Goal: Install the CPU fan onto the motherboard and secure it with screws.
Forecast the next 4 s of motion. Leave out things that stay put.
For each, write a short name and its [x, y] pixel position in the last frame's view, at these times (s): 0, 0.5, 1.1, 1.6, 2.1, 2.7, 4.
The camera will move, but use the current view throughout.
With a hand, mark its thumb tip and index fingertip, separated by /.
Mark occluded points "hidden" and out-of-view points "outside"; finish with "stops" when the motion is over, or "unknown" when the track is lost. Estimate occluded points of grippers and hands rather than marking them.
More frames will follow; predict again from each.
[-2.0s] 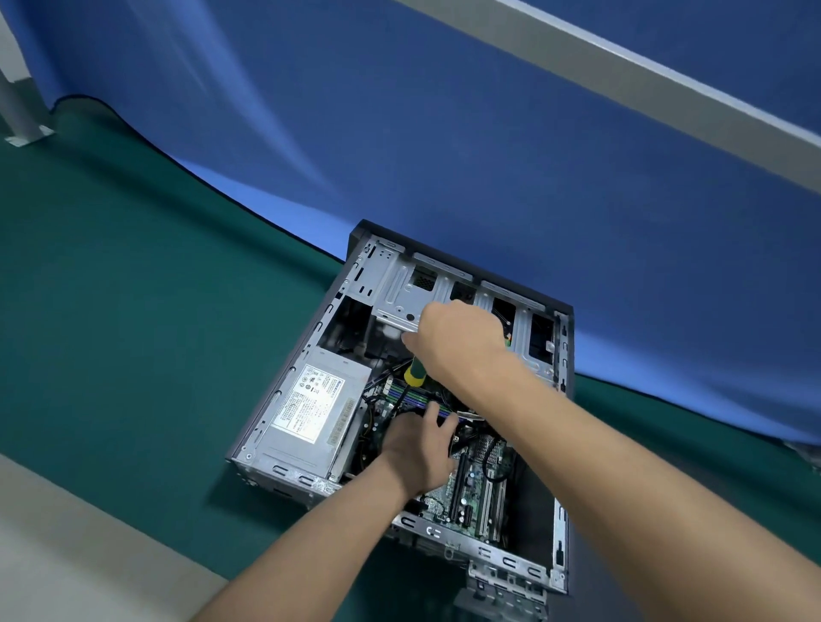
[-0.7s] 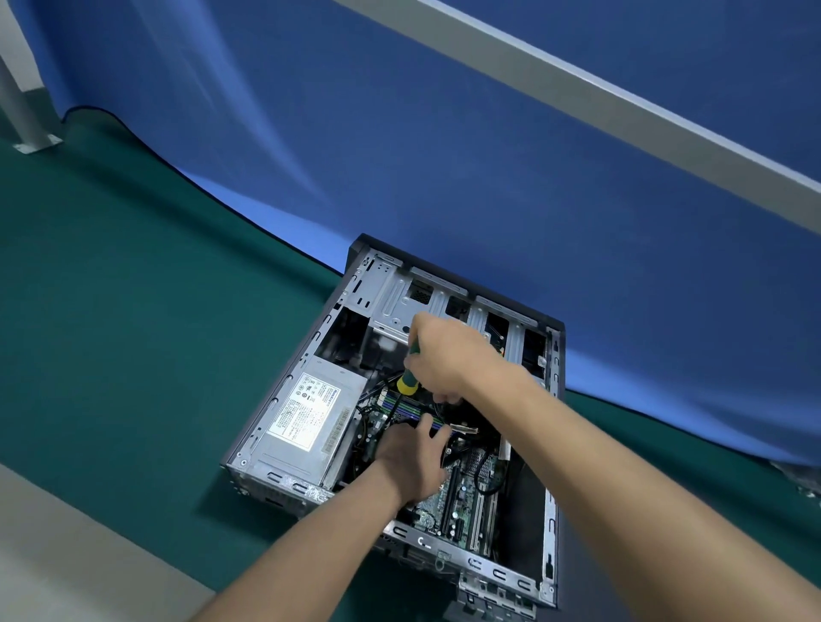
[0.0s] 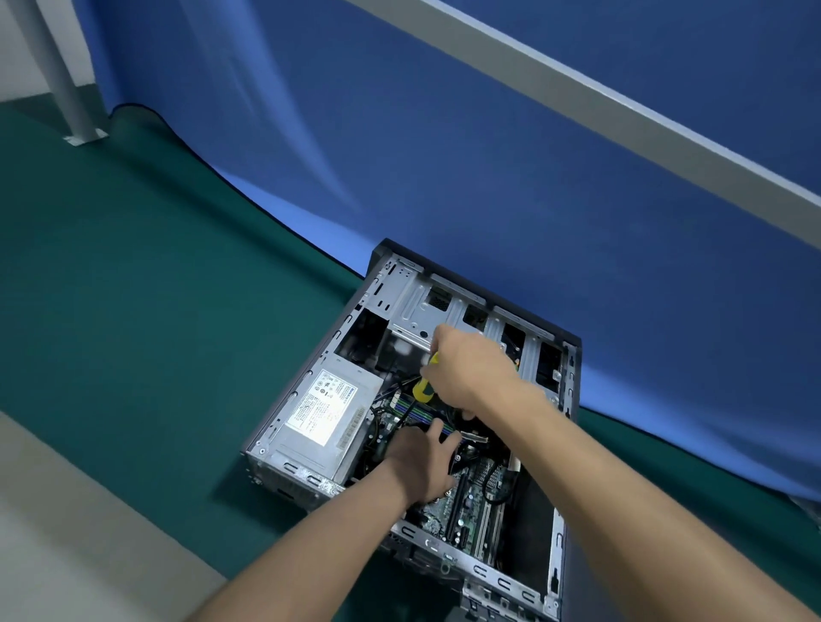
left hand: [457, 471]/[453, 426] [447, 466]/[449, 437] [462, 473]/[464, 426] [458, 475]/[441, 444] [456, 472]/[446, 436] [460, 475]/[455, 432] [461, 473]/[454, 432]
right hand: [431, 362]/[439, 350] [426, 343]/[450, 344] [426, 344]/[458, 343] [419, 352]/[436, 345] [423, 358]/[437, 336] [439, 365]/[455, 359] [433, 371]/[443, 345]

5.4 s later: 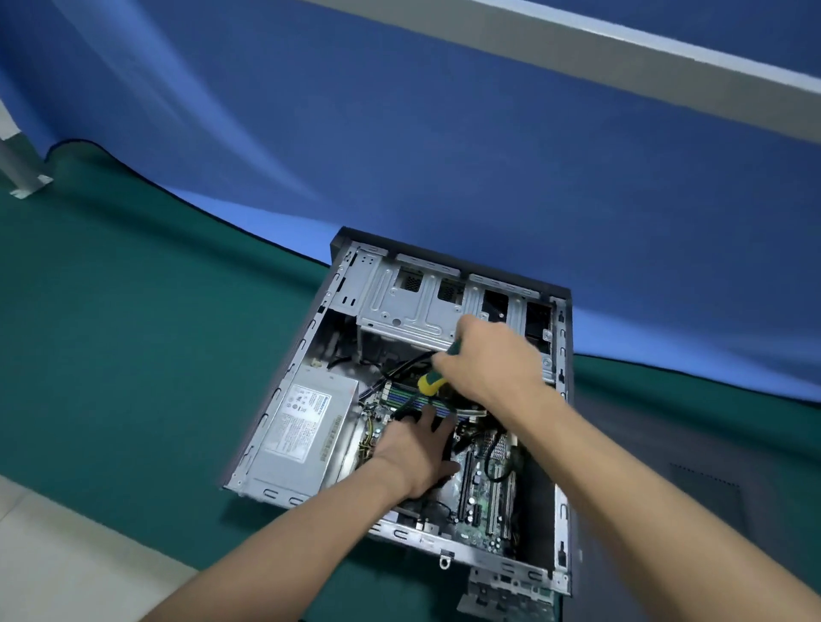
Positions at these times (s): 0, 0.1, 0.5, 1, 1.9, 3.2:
green and yellow screwdriver: [431, 382] [439, 367] [496, 392] [447, 434] [416, 430] [397, 426]
left hand: [460, 456]/[453, 407] [454, 448]/[457, 404] [442, 445]/[448, 410] [423, 436]/[430, 411] [418, 425]/[428, 412] [409, 415]/[413, 420]
right hand: [435, 346]/[460, 342] [448, 335]/[473, 339] [527, 362]/[551, 376] [472, 394]/[495, 409] [427, 406]/[453, 398] [399, 397]/[422, 382]

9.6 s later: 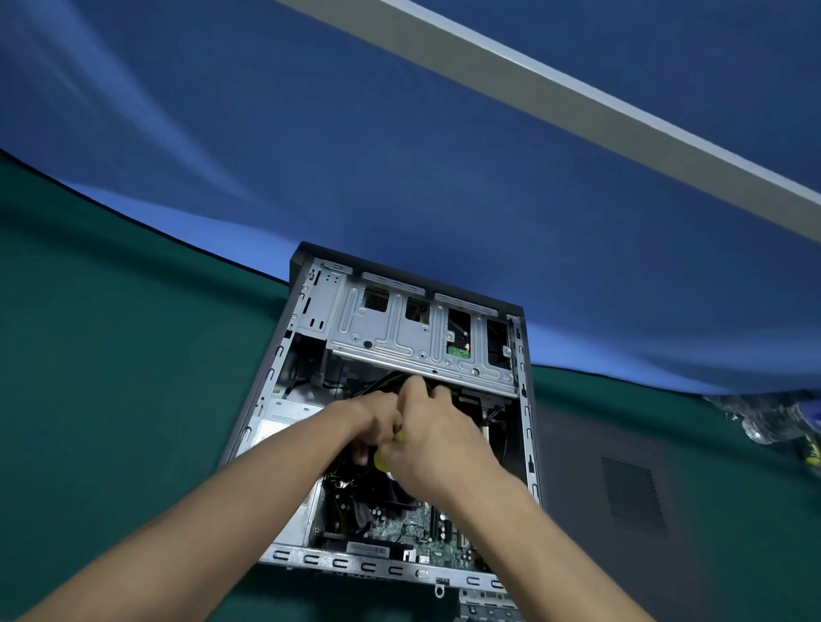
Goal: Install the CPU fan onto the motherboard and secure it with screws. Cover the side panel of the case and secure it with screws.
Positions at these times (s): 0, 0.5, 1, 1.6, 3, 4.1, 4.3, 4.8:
green and yellow screwdriver: [384, 459] [383, 455] [392, 456] [546, 443] [500, 507] [624, 559] [624, 559] hidden
dark gray vented side panel: [613, 532] [613, 532] [613, 532] [613, 532] [613, 532] [678, 561] [690, 566] [631, 529]
right hand: [388, 426]/[400, 401] [393, 413]/[409, 401] [405, 411]/[418, 409] [589, 425]/[582, 447] [527, 519]/[514, 509] [631, 459]/[659, 490] [664, 437]/[700, 480] [711, 491]/[711, 507]

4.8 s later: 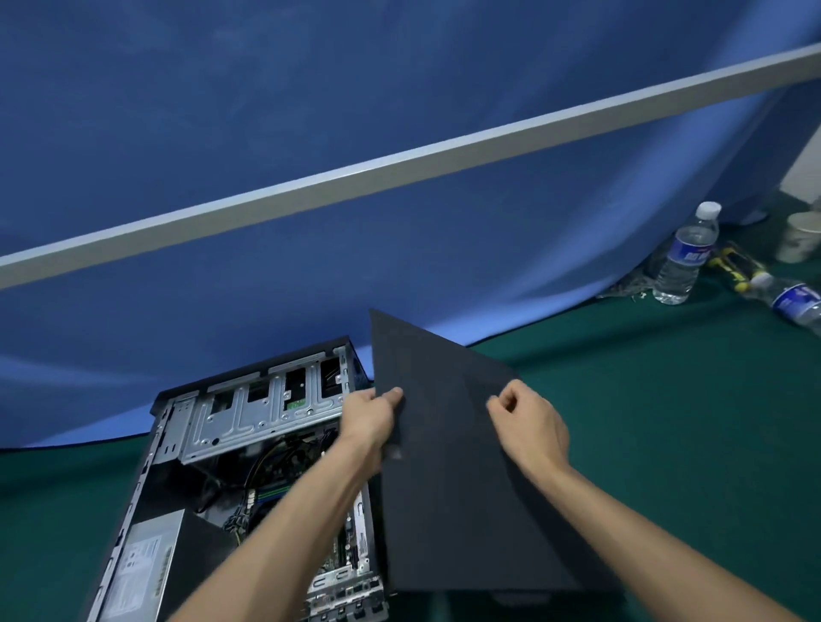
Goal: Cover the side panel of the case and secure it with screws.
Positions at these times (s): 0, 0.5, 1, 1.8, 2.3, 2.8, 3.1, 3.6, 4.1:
dark gray vented side panel: [468, 468] [313, 461] [264, 516] [265, 504] [261, 507] [261, 497] [262, 495] stops
left hand: [402, 392]/[408, 400] [166, 415]/[184, 429] [122, 492]/[112, 538] [130, 495]/[130, 524] [134, 494]/[142, 490] [158, 477]/[138, 458] [167, 472]/[142, 452] [172, 462]/[146, 444] [176, 467]/[151, 445]
right hand: [495, 398]/[502, 412] [396, 373]/[438, 384] [334, 435]/[371, 438] [341, 421]/[359, 422] [315, 429]/[342, 404] [311, 424]/[345, 394] [311, 422]/[345, 393] [309, 414]/[337, 386] [301, 426]/[330, 390]

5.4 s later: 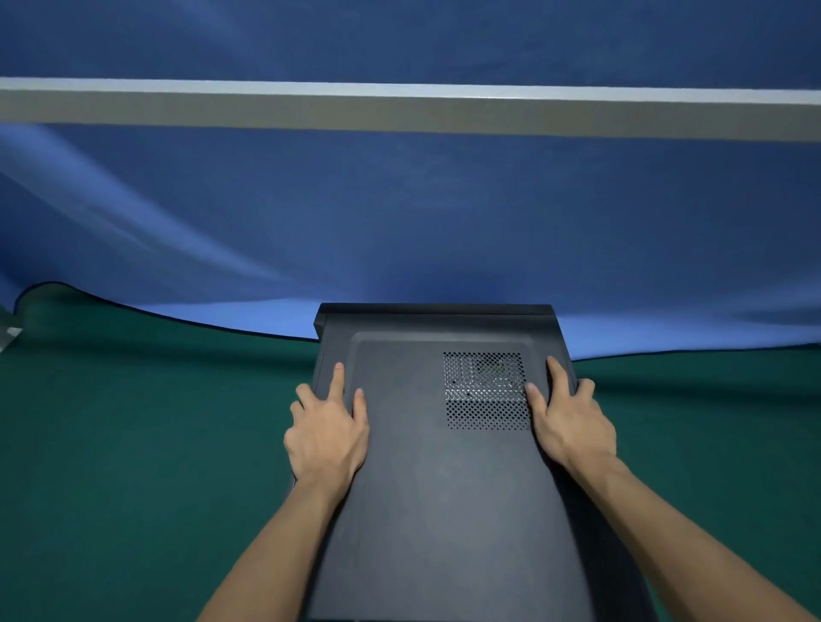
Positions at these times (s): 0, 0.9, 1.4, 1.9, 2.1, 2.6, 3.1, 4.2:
green and yellow screwdriver: hidden [592, 522] [591, 518] [590, 432] [576, 415] [625, 430] [736, 527] outside
small silver screw: hidden [584, 418] [584, 418] [584, 418] [588, 420] [601, 425] hidden outside
left hand: [355, 388]/[332, 361] [568, 430]/[580, 461] [569, 431]/[579, 458] [565, 429]/[583, 451] [568, 428]/[581, 450] [571, 417]/[582, 445] [634, 480]/[665, 521] [552, 607]/outside
right hand: [531, 381]/[553, 357] [617, 512]/[615, 525] [575, 527]/[599, 537] [577, 432]/[576, 432] [559, 412]/[563, 418] [599, 421]/[601, 427] [662, 499]/[688, 528] outside

